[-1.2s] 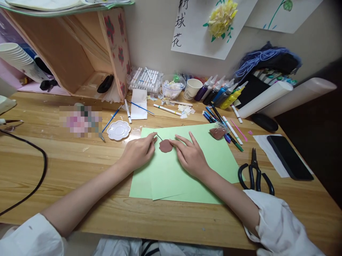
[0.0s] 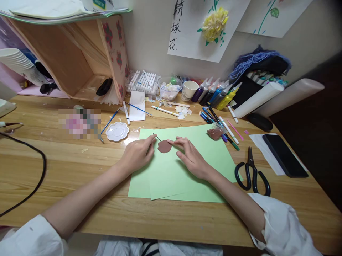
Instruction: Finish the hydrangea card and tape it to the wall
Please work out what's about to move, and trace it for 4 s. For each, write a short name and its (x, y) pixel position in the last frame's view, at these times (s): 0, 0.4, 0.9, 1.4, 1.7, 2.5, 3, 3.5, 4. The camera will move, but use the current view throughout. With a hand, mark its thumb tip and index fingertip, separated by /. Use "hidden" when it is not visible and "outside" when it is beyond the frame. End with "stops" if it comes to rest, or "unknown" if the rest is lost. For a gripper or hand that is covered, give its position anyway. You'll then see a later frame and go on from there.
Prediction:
left hand: (153, 146)/(157, 137) (158, 153)/(164, 139) (168, 165)/(172, 147) (163, 157)/(163, 137) (162, 156)/(163, 137) (162, 157)/(163, 138) (162, 154)/(166, 141) (164, 158)/(158, 132) (153, 141)/(148, 126)
right hand: (177, 153)/(173, 144) (177, 155)/(169, 145) (179, 156)/(170, 145) (180, 159)/(167, 150) (178, 162)/(165, 154) (173, 162)/(166, 147) (175, 157)/(169, 143) (171, 158)/(166, 143) (207, 123)/(202, 120)

